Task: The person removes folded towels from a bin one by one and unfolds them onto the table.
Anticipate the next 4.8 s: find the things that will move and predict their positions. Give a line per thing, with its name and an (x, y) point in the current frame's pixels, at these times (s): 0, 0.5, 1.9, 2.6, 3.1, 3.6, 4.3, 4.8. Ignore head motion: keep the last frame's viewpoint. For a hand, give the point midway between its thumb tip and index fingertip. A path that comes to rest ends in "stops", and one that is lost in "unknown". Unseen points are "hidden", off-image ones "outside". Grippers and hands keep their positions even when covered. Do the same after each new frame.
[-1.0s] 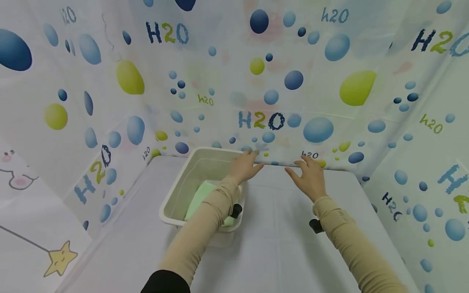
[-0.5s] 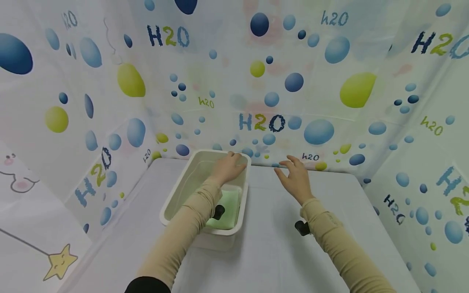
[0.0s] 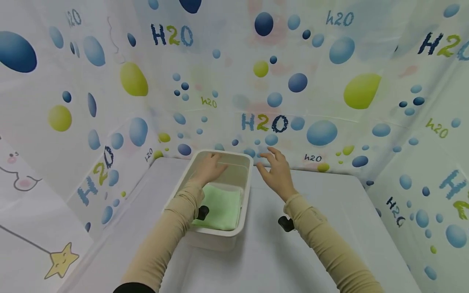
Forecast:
left hand: (220, 159) (198, 162) (184, 161) stops
right hand: (253, 160) (243, 150) (201, 156) (204, 160) (196, 166) (198, 174) (196, 182) (195, 187)

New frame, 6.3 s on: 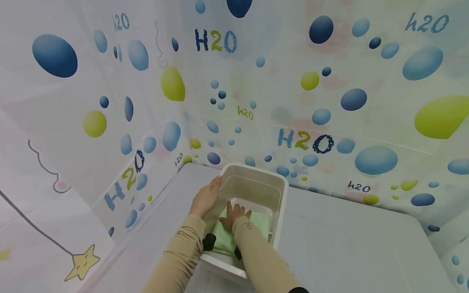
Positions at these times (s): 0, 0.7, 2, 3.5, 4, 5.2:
light green towel: (233, 233) (231, 234) (237, 225) (245, 220) (246, 221) (250, 222)
left hand: (214, 177) (213, 176) (213, 175) (236, 179) (242, 180) (242, 196)
right hand: (218, 210) (216, 209) (224, 199) (240, 185) (248, 188) (253, 194)

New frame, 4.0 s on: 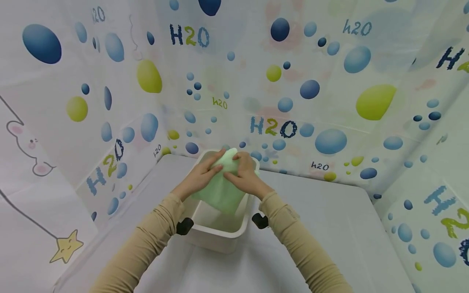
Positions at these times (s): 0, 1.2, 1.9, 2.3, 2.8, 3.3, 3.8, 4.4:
light green towel: (222, 186) (225, 185) (230, 176) (236, 171) (239, 166) (246, 168) (254, 173) (267, 185)
left hand: (218, 157) (219, 170) (215, 175) (212, 177) (215, 178) (227, 182) (230, 177) (240, 176)
right hand: (224, 166) (228, 169) (231, 156) (239, 147) (249, 141) (260, 140) (268, 151) (284, 171)

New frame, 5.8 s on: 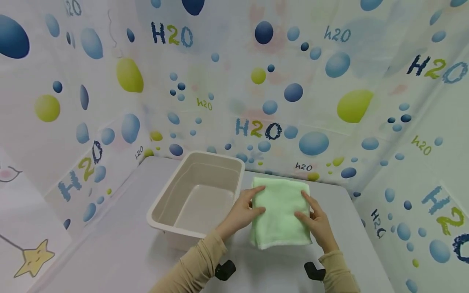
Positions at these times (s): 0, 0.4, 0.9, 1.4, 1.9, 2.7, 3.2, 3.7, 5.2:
light green towel: (281, 212) (284, 225) (276, 236) (274, 238) (273, 237) (272, 238) (274, 234) (273, 221) (276, 218)
left hand: (260, 197) (264, 216) (256, 226) (249, 234) (252, 243) (250, 252) (252, 245) (254, 232) (251, 224)
right hand: (293, 203) (294, 215) (285, 226) (285, 234) (281, 242) (277, 252) (274, 250) (273, 232) (274, 241)

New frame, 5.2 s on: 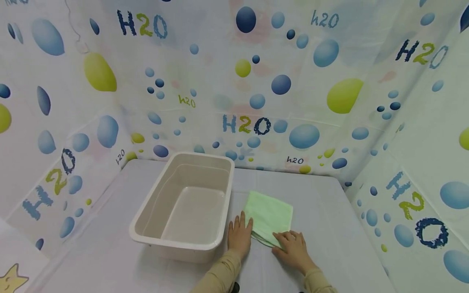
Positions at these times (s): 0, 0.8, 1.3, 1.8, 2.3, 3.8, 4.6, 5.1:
left hand: (244, 225) (258, 247) (269, 255) (264, 247) (260, 243) (252, 231) stops
right hand: (268, 241) (268, 217) (271, 211) (276, 215) (285, 222) (283, 236) (268, 221) (246, 208)

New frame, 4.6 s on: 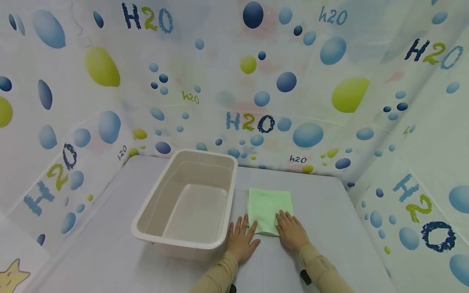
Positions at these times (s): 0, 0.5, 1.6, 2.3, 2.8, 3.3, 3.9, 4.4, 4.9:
light green towel: (270, 211) (270, 211) (271, 211) (271, 212) (272, 213) (283, 214) (291, 215) (292, 215) hidden
right hand: (271, 220) (248, 207) (241, 206) (254, 211) (271, 213) (304, 220) (318, 222) (319, 219) unknown

